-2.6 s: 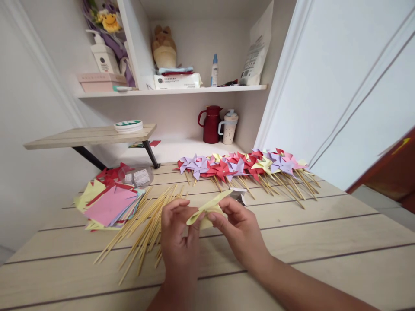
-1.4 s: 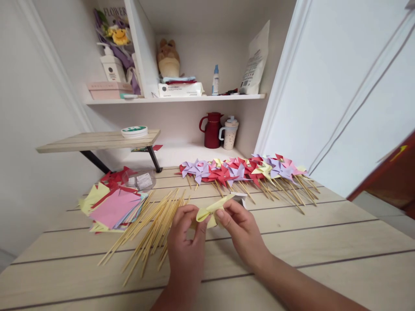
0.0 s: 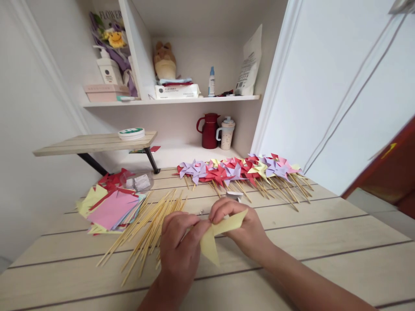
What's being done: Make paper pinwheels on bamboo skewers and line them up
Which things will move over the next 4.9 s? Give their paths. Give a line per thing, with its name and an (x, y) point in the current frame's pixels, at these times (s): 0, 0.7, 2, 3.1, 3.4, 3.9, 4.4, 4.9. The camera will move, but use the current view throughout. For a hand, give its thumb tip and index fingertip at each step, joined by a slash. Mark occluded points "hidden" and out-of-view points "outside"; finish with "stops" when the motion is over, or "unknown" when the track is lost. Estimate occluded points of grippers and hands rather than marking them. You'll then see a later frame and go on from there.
yellow paper pinwheel: (217, 230) (213, 209) (212, 208) (209, 215) (208, 218) (207, 220) (207, 217) (210, 213)
bamboo skewer: hidden hidden hidden hidden hidden (151, 210) (148, 220) (149, 224)
left hand: (202, 227)/(213, 224) (183, 217)/(187, 200) (143, 206)/(147, 206) (155, 210)/(154, 214) (151, 211)/(150, 215) (152, 211)/(150, 216) (149, 224)/(148, 231) (153, 224)/(152, 232)
right hand: (211, 225)/(214, 225) (219, 206)/(221, 206) (216, 210)/(218, 206) (215, 214)/(217, 213) (213, 216)/(215, 215) (213, 217)/(213, 216) (213, 216)/(214, 215) (214, 213)/(213, 209)

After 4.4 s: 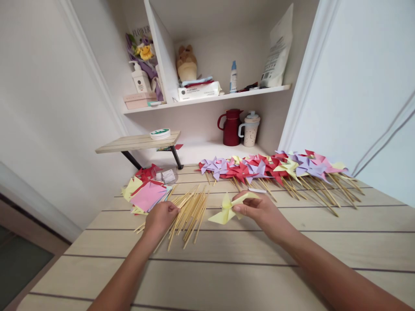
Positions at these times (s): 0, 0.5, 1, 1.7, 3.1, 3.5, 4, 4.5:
yellow paper pinwheel: (227, 208) (230, 205) (244, 188) (242, 187) (260, 177) (257, 182) (246, 200) (246, 211)
bamboo skewer: (175, 207) (176, 210) (184, 211) (194, 212) (212, 192) (205, 197) (209, 200) (220, 203)
bamboo skewer: hidden (181, 207) (224, 219) (195, 227) stops
left hand: (176, 210)/(175, 216) (179, 210)/(179, 217) (213, 221)/(212, 229) (195, 215)/(195, 210) (223, 195)/(226, 199) (208, 189)/(210, 192) (212, 195)/(217, 191) (222, 203)/(228, 210)
right hand: (232, 207)/(234, 207) (234, 204)/(233, 201) (249, 186)/(246, 185) (244, 186)/(245, 183) (264, 175)/(263, 174) (259, 179)/(256, 179) (253, 193)/(245, 191) (251, 205)/(251, 206)

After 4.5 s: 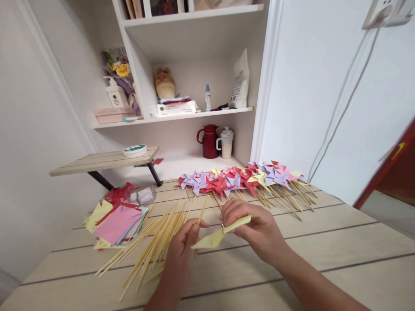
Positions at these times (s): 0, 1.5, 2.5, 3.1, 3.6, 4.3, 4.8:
yellow paper pinwheel: (220, 233) (226, 232) (225, 232) (226, 234) (224, 240) (228, 241) (231, 243)
bamboo skewer: (198, 225) (214, 230) (214, 230) (215, 232) (213, 239) stops
left hand: (199, 225)/(206, 231) (207, 243)/(221, 236) (206, 244)/(220, 236) (198, 246)/(213, 235) (198, 245)/(205, 236) stops
right hand: (225, 225)/(225, 227) (233, 222)/(227, 224) (234, 224)/(227, 226) (235, 228)/(228, 229) (235, 231)/(229, 227) (238, 230)/(228, 230) (245, 234)/(224, 225)

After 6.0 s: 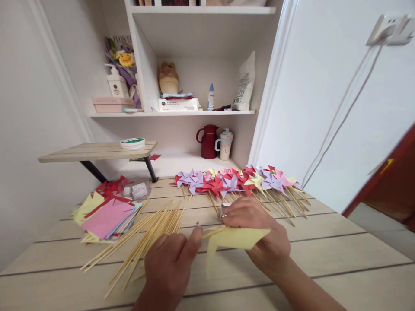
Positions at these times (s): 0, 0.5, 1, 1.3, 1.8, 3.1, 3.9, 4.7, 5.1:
yellow paper pinwheel: (228, 238) (226, 234) (218, 223) (209, 211) (192, 198) (171, 196) (183, 188) (199, 167) (241, 154)
bamboo skewer: (207, 234) (207, 233) (199, 225) (191, 223) (185, 223) (182, 227) (189, 221) (203, 204) (250, 183)
left hand: (191, 241)/(200, 229) (191, 241)/(199, 229) (192, 233)/(195, 223) (187, 230)/(190, 221) (187, 217)/(196, 222) (178, 213)/(185, 214) (198, 225)/(203, 222) (187, 219)/(191, 211) (208, 237)/(216, 243)
right hand: (232, 228)/(225, 223) (233, 224)/(224, 229) (224, 219)/(219, 205) (219, 215)/(222, 192) (222, 208)/(226, 187) (189, 252)/(194, 262) (191, 245)/(198, 257) (203, 226)/(209, 235) (251, 199)/(259, 207)

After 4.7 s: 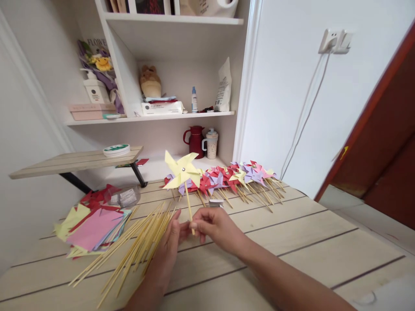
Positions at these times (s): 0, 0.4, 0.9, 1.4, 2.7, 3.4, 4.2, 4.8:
yellow paper pinwheel: (183, 169) (220, 154) (226, 172) (224, 176) stops
bamboo skewer: (189, 203) (230, 180) (234, 191) (233, 195) stops
left hand: (176, 219)/(181, 211) (196, 233)/(204, 238) (204, 243)/(209, 256) (206, 245)/(209, 259) (119, 220)/(124, 214) (88, 249)/(87, 229) (91, 247)/(101, 232) (78, 237)/(84, 237)
right hand: (189, 223)/(196, 231) (232, 194)/(239, 200) (238, 203)/(244, 207) (239, 201)/(242, 202) (181, 252)/(187, 260) (183, 257)/(189, 264) (183, 252)/(190, 258) (182, 251)/(190, 256)

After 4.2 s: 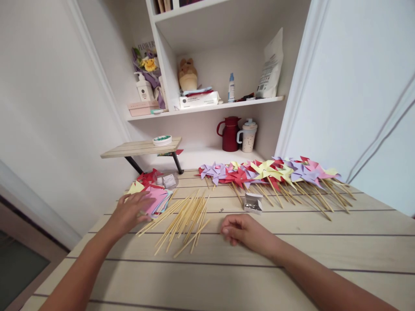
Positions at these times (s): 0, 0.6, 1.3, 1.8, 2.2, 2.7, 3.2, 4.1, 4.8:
pink paper square: (153, 200) (153, 200) (154, 199) (151, 196) (150, 195) (155, 204) (158, 205) (158, 207) (152, 200)
left hand: (147, 211)/(153, 202) (140, 202)/(143, 203) (152, 215)/(154, 196) (146, 208)/(151, 201) (143, 198)/(146, 200) (154, 209)/(154, 211) (165, 210)/(159, 200) (158, 200)/(156, 201) (152, 202)/(153, 202)

